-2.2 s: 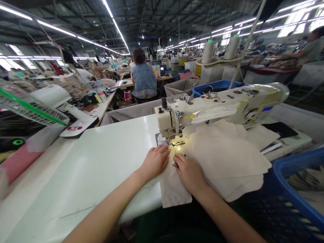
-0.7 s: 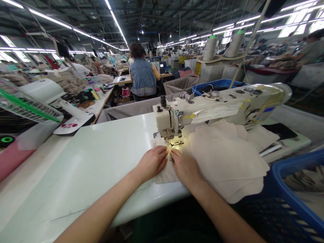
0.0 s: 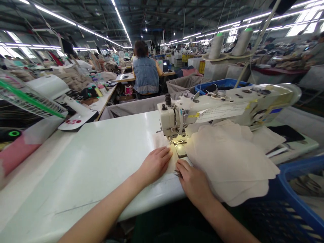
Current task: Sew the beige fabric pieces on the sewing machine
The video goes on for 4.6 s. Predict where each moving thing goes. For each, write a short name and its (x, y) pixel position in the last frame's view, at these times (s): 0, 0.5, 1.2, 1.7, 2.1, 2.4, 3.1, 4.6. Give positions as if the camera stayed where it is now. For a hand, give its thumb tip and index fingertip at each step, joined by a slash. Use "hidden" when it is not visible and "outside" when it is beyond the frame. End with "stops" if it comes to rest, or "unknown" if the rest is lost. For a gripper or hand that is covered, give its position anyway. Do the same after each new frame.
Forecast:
beige fabric piece: (168, 153) (167, 150) (156, 156) (146, 99) hidden hidden hidden hidden
beige fabric piece: (230, 154) (230, 154) (230, 154) (230, 154) (233, 152) (237, 155) (243, 153) (150, 164)
small metal thread snips: (178, 173) (178, 174) (177, 170) (173, 190) (191, 241) (189, 239) (201, 242) hidden
left hand: (168, 162)/(173, 155) (168, 162)/(173, 155) (164, 178)/(166, 170) (171, 153)/(174, 152) (216, 177)/(214, 171) (217, 175)/(213, 176) (210, 168)/(214, 172) (136, 163)/(138, 171)
right hand: (180, 171)/(175, 169) (181, 171)/(175, 170) (180, 168)/(174, 165) (169, 182)/(171, 185) (175, 222)/(185, 220) (175, 218)/(184, 220) (186, 222)/(187, 212) (175, 167)/(178, 169)

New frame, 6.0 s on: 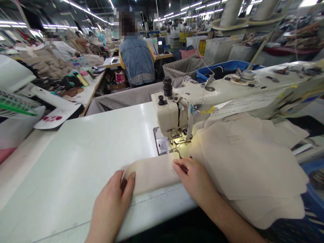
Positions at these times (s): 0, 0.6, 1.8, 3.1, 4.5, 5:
beige fabric piece: (152, 173) (151, 174) (156, 174) (165, 148) (165, 147) (162, 142)
left hand: (133, 175)/(128, 184) (132, 174)/(126, 184) (131, 176)/(137, 171) (167, 138)/(169, 131) (165, 137)/(167, 130) (172, 167)/(178, 163)
right hand: (176, 165)/(173, 169) (176, 164)/(174, 169) (180, 166)/(175, 166) (179, 167)/(174, 164) (178, 164)/(176, 165) (178, 165)/(174, 160)

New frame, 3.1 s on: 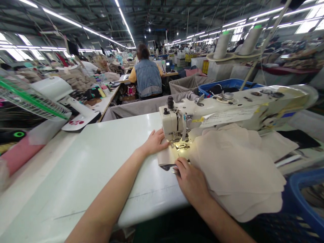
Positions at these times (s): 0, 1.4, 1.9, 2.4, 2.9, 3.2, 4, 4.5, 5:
beige fabric piece: (168, 151) (167, 150) (165, 145) (165, 140) (165, 139) (164, 139) (152, 165) (151, 149) (149, 148)
small metal thread snips: (176, 171) (176, 167) (176, 168) (176, 164) (176, 168) (176, 167) (179, 171) (176, 158) (175, 166)
left hand: (169, 143)/(172, 137) (167, 142)/(170, 136) (172, 167)/(177, 164) (169, 152)/(175, 149) (169, 152)/(174, 149) (168, 152)/(173, 148) (175, 175)/(180, 166) (172, 155)/(174, 152) (170, 152)/(174, 148)
right hand: (178, 168)/(175, 166) (178, 165)/(176, 166) (178, 166)/(175, 162) (177, 164)/(174, 158) (178, 167)/(174, 161) (178, 166)/(174, 161) (182, 170)/(176, 166) (179, 158)/(175, 154) (178, 165)/(175, 161)

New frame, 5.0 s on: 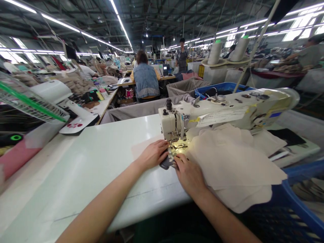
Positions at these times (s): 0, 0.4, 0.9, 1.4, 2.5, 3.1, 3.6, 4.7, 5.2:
beige fabric piece: (149, 148) (149, 147) (146, 170) (146, 169) (148, 168) (151, 160) (151, 159) (151, 148) (151, 144)
small metal thread snips: (174, 165) (176, 163) (179, 164) (179, 165) (178, 175) (176, 168) (175, 167) (174, 160) (175, 164)
left hand: (169, 152)/(172, 148) (169, 153)/(171, 145) (168, 186)/(172, 170) (161, 176)/(171, 171) (169, 170)/(173, 161) (173, 160)/(175, 153) (172, 159)/(175, 152) (170, 155)/(171, 156) (168, 152)/(173, 148)
right hand: (177, 164)/(174, 160) (178, 164)/(175, 160) (181, 163)/(176, 160) (181, 165)/(176, 161) (184, 176)/(173, 175) (182, 167)/(174, 165) (182, 166)/(174, 165) (177, 157)/(172, 154) (180, 163)/(173, 156)

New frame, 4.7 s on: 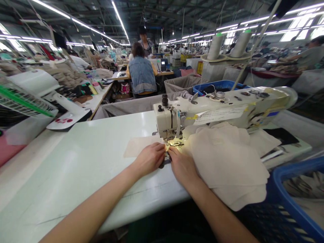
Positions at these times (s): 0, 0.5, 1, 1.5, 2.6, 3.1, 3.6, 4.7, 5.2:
beige fabric piece: (146, 146) (145, 142) (166, 179) (168, 179) (164, 158) (163, 159) (162, 154) (152, 164) (152, 166)
small metal thread snips: (170, 159) (170, 163) (172, 168) (174, 172) (176, 177) (173, 176) stops
left hand: (165, 154)/(167, 155) (163, 151)/(169, 147) (166, 164)/(168, 162) (167, 170)/(171, 167) (164, 160)/(168, 155) (164, 162)/(169, 154) (166, 165)/(168, 152) (158, 192)/(161, 183) (154, 197)/(159, 189)
right hand: (173, 156)/(167, 152) (176, 161)/(168, 155) (175, 167)/(169, 160) (178, 171)/(171, 168) (178, 175)/(172, 172) (177, 173)/(171, 174) (174, 169)/(171, 171) (171, 170)/(175, 176) (171, 170)/(174, 176)

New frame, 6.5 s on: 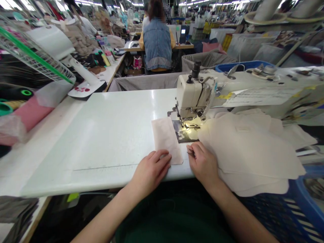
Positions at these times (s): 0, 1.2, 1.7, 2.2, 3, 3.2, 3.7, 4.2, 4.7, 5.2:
beige fabric piece: (167, 140) (165, 143) (166, 142) (166, 142) (162, 143) (154, 146) (154, 155) (155, 152) stops
small metal thread snips: (191, 151) (189, 155) (191, 154) (191, 155) (191, 155) (191, 155) (190, 156) (185, 160) (185, 159) (187, 161)
left hand: (169, 164)/(173, 158) (160, 164)/(165, 160) (152, 157)/(159, 153) (156, 158)/(158, 154) (157, 158)/(156, 159) (159, 158)/(156, 160) (172, 161)/(170, 146) (176, 172)/(173, 152) (178, 173)/(174, 152) (179, 176)/(174, 154)
right hand: (189, 149)/(189, 154) (187, 150)/(188, 155) (189, 150)/(189, 155) (188, 150)/(190, 156) (189, 150)/(189, 155) (189, 150)/(189, 155) (189, 150)/(186, 151) (183, 154)/(180, 154) stops

